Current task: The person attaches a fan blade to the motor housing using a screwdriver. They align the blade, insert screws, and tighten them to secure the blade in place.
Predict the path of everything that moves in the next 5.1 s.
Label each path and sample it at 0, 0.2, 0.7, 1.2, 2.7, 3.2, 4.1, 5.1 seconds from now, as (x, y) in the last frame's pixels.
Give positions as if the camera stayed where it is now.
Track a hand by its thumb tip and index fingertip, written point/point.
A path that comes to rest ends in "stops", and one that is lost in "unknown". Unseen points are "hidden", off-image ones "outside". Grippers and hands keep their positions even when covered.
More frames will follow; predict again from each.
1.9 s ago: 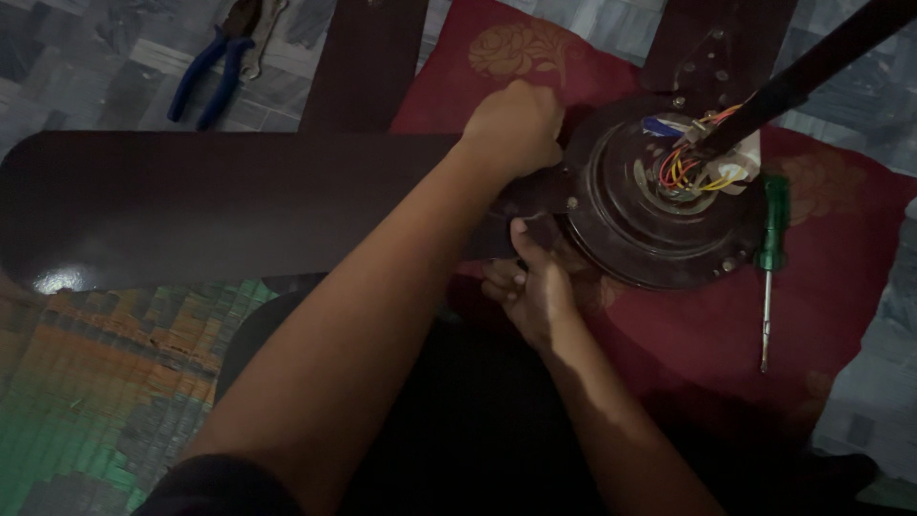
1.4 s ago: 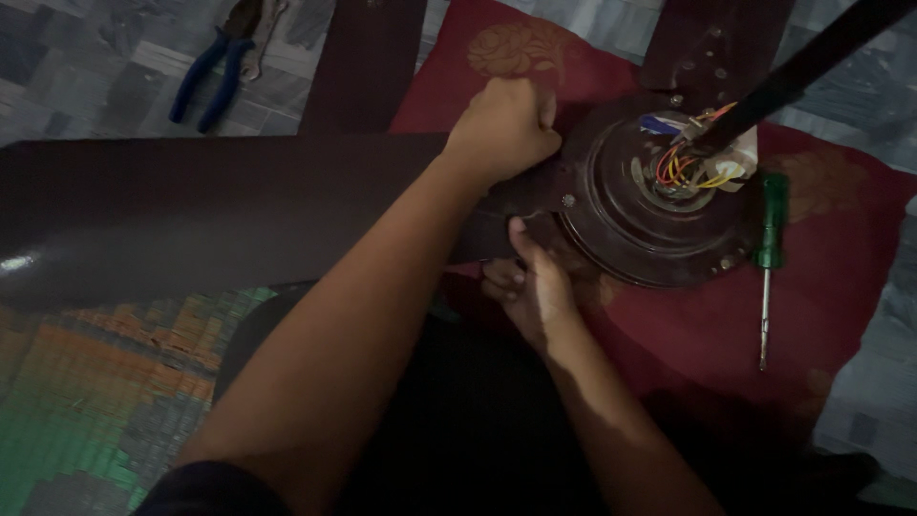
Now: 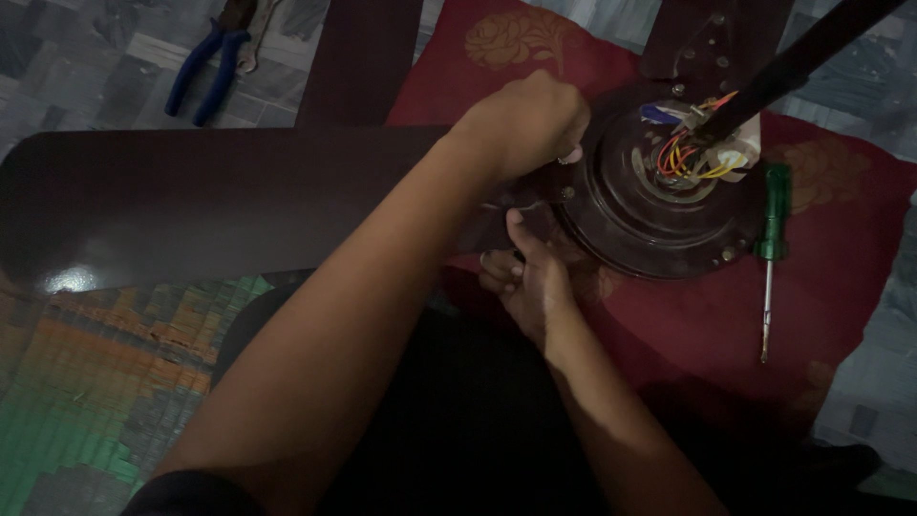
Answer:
dark brown fan blade: (269, 202) (270, 202) (264, 192) (268, 196) (271, 192) (269, 193) (275, 190) (291, 184)
left hand: (577, 149)/(559, 142) (576, 137)/(566, 143) (574, 139)/(563, 148) (567, 146)/(595, 111) (578, 151)/(565, 126) (567, 137)/(569, 147) (582, 149)/(564, 131) (510, 116)/(473, 114)
right hand: (509, 210)/(502, 217) (512, 211)/(511, 220) (514, 205)/(502, 220) (515, 204)/(499, 223) (518, 205)/(503, 215) (517, 202)/(502, 221) (519, 205)/(503, 217) (522, 196)/(524, 221)

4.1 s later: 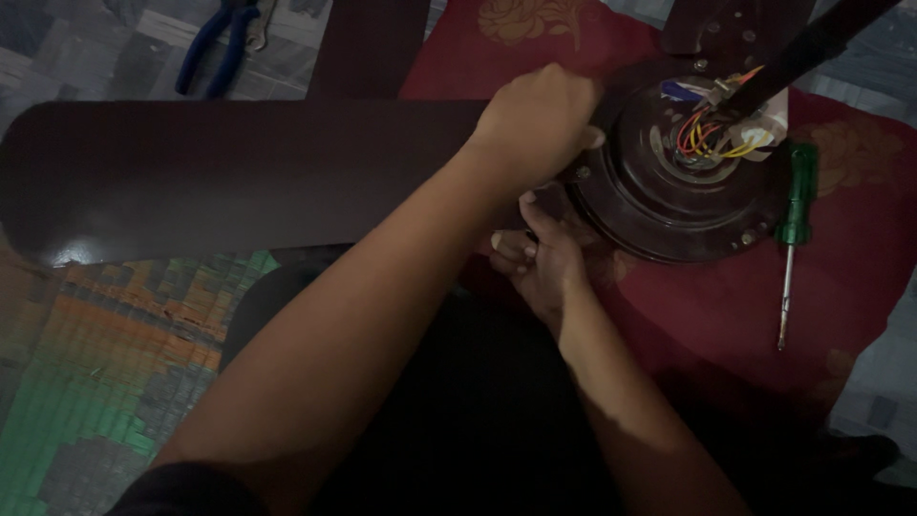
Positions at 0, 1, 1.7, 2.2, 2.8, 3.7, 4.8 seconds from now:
green-handled screwdriver: (791, 244) (791, 244) (787, 219) (846, 221) (739, 194) (684, 155) (637, 112)
left hand: (592, 133)/(573, 114) (518, 100)/(480, 98) (511, 97)/(474, 92) (511, 97)/(477, 87) (514, 101)/(478, 95) (513, 103)/(476, 101) (511, 104)/(468, 93)
right hand: (527, 191)/(510, 203) (529, 182)/(531, 208) (785, 209)/(803, 200) (865, 178)/(873, 194) (853, 146)/(780, 180) (748, 107)/(720, 137) (602, 73)/(639, 102)

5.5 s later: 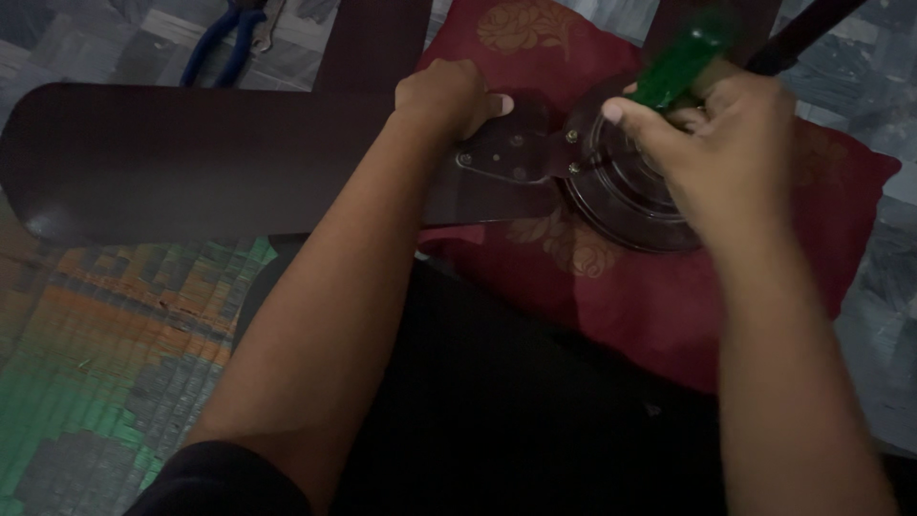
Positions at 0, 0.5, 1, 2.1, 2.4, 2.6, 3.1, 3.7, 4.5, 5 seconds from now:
green-handled screwdriver: (642, 100) (652, 106) (687, 89) (662, 77) (656, 77) (658, 72) (636, 61) (624, 49) (627, 51) (620, 56)
right hand: (610, 106)/(636, 103) (609, 103)/(664, 131) (637, 75)/(691, 131) (615, 63)/(688, 128) (614, 70)/(686, 128) (607, 65)/(678, 109) (630, 77)/(621, 57) (597, 61)/(654, 95) (588, 60)/(601, 57) (607, 71)/(607, 61)

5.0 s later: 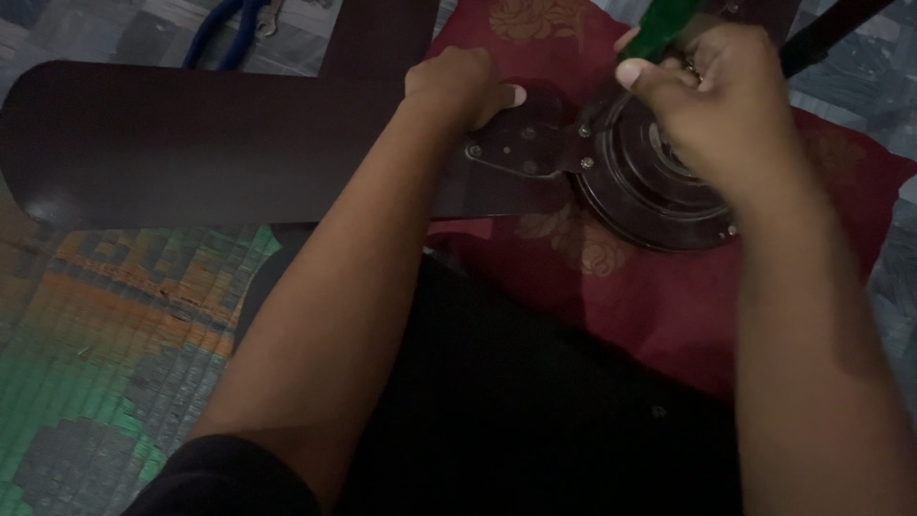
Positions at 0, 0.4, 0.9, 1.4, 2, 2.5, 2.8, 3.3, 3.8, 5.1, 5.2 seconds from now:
green-handled screwdriver: (639, 50) (641, 56) (641, 70) (638, 69) (641, 76) (631, 68) (638, 59) (627, 65) (617, 70) (674, 50) (671, 53)
right hand: (626, 65)/(625, 55) (618, 75)/(673, 102) (605, 69)/(635, 55) (612, 90)/(612, 90) (600, 89)/(650, 92) (568, 80)/(600, 91) (602, 69)/(606, 102) (589, 66)/(612, 105) (576, 77)/(618, 107) (637, 56)/(700, 102) (637, 58)/(698, 96)

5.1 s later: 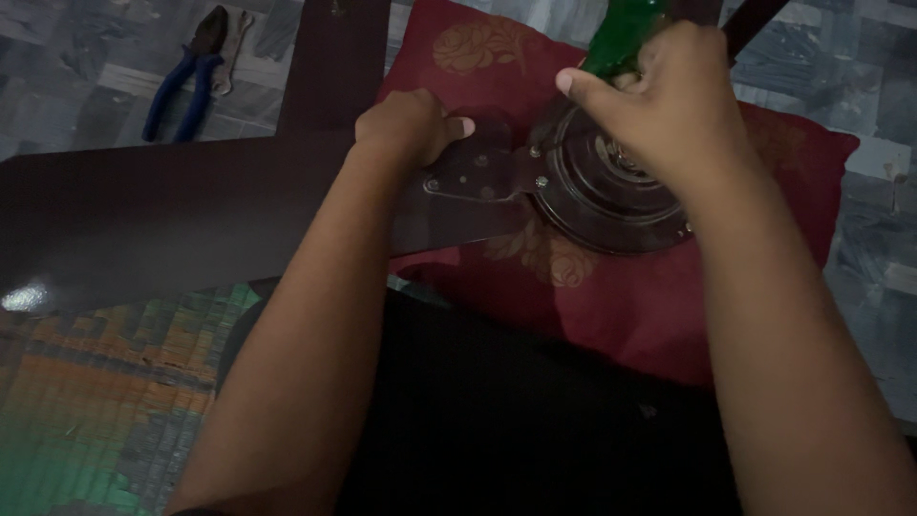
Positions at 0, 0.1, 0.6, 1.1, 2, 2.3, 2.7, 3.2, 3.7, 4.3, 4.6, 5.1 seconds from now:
green-handled screwdriver: (599, 69) (597, 72) (593, 71) (571, 71) (578, 72) (575, 70) (581, 87) (581, 77) (564, 78) (561, 79) (560, 91) (556, 81)
right hand: (567, 78)/(631, 113) (567, 79)/(628, 108) (541, 91)/(554, 81) (544, 86)/(556, 78) (531, 91)/(547, 81) (555, 92)/(560, 90) (544, 91)/(576, 99) (535, 94)/(554, 94) (528, 92)/(578, 118) (517, 87)/(562, 121) (538, 108)/(528, 117) (535, 109)/(547, 113)

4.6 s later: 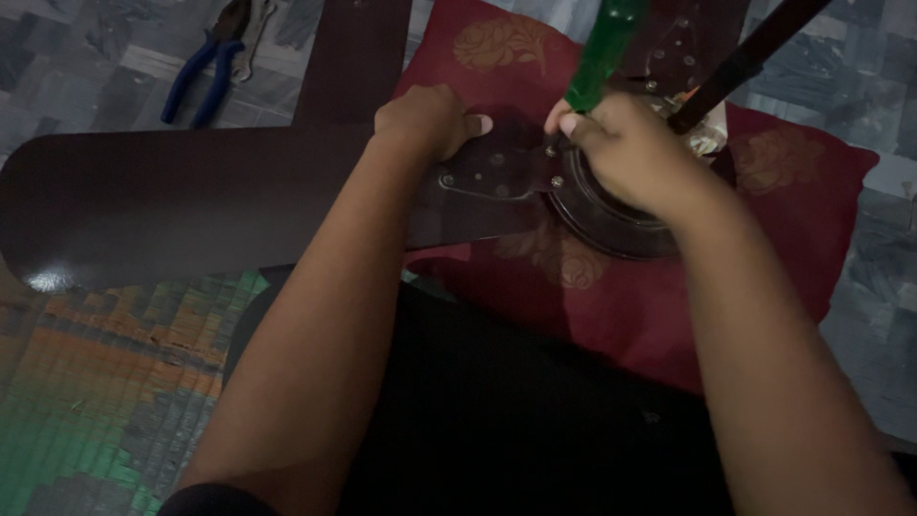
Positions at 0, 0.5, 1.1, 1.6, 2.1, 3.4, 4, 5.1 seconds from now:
green-handled screwdriver: (582, 96) (578, 86) (580, 87) (580, 97) (584, 83) (586, 80) (595, 79) (710, 171)
right hand: (558, 112)/(548, 120) (555, 112)/(567, 118) (552, 112)/(571, 124) (547, 114)/(576, 134) (555, 97)/(570, 108) (549, 128)/(581, 140) (555, 118)/(575, 130) (623, 165)/(607, 174)

